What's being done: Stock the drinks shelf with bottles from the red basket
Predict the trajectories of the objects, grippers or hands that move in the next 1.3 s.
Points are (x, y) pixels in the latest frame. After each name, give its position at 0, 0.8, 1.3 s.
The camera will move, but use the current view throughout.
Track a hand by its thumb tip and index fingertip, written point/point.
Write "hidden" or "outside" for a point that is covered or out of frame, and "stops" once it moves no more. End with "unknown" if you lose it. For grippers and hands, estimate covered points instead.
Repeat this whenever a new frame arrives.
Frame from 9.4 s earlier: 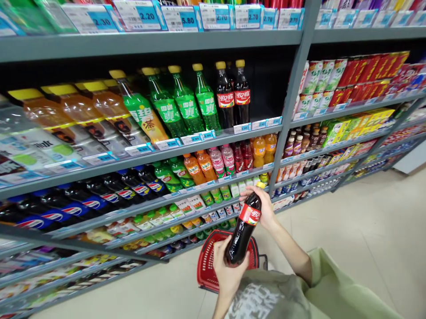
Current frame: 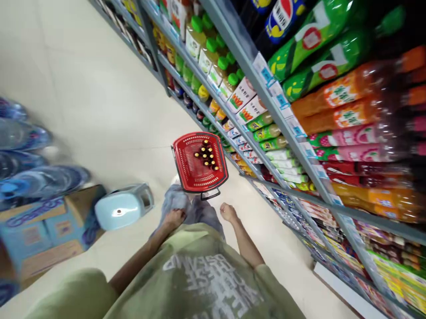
left hand: (184, 214)/(182, 214) (178, 218)/(179, 208) (176, 212)/(176, 201)

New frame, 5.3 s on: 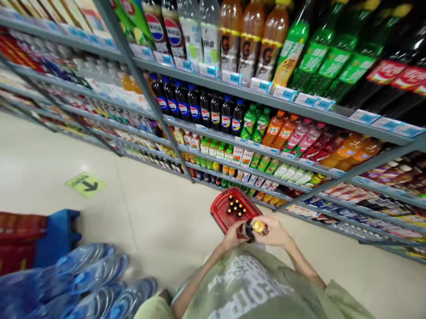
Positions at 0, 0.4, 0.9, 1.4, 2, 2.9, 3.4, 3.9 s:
Coca-Cola bottle with yellow cap: (250, 230) (270, 229) (275, 224) (273, 219) (275, 220) (282, 230) stops
left hand: (250, 241)/(248, 223) (267, 258)/(265, 235) (270, 256)/(267, 235) (266, 247)/(261, 224) (267, 248)/(262, 223) (262, 242)/(266, 239) (264, 242)/(266, 238) (266, 251)/(265, 233)
right hand: (255, 231)/(250, 226) (275, 208)/(275, 207) (281, 198)/(281, 196) (291, 192)/(291, 187) (297, 195)/(292, 191) (316, 216)/(314, 214) (325, 233)/(324, 225) (312, 227)/(300, 211)

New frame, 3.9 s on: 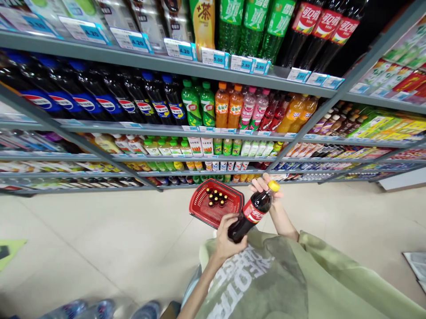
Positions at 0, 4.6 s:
Coca-Cola bottle with yellow cap: (304, 23) (284, 18)
left hand: (244, 234)/(238, 219) (288, 9)/outside

